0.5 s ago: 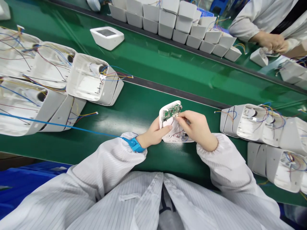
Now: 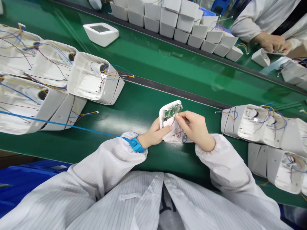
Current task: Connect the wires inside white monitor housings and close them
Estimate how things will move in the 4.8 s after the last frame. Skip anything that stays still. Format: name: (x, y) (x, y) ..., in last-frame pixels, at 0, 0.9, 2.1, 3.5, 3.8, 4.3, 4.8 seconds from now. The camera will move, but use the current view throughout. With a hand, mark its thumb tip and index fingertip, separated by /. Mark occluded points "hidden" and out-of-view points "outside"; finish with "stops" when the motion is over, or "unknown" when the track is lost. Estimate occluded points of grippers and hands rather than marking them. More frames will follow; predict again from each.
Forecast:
white monitor cover with green circuit board: (170, 116) (170, 117) (173, 117) (169, 109) stops
bundle of thin colored wires: (178, 130) (178, 130) (181, 130) (175, 126) (174, 125) stops
left hand: (175, 126)/(178, 116) (174, 128)/(178, 120) (172, 126)/(178, 119) (171, 132)/(171, 102) (167, 135)/(172, 102) (167, 129)/(171, 102) (166, 128)/(173, 105)
right hand: (177, 117)/(178, 121) (177, 116)/(178, 120) (178, 119)/(183, 103) (170, 116)/(175, 119) (169, 115)/(170, 116) stops

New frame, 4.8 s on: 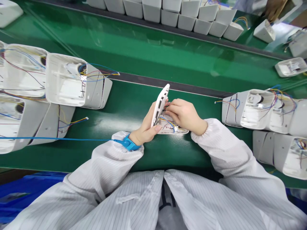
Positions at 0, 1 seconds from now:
right hand: (165, 111)/(165, 113) (166, 121)/(168, 121)

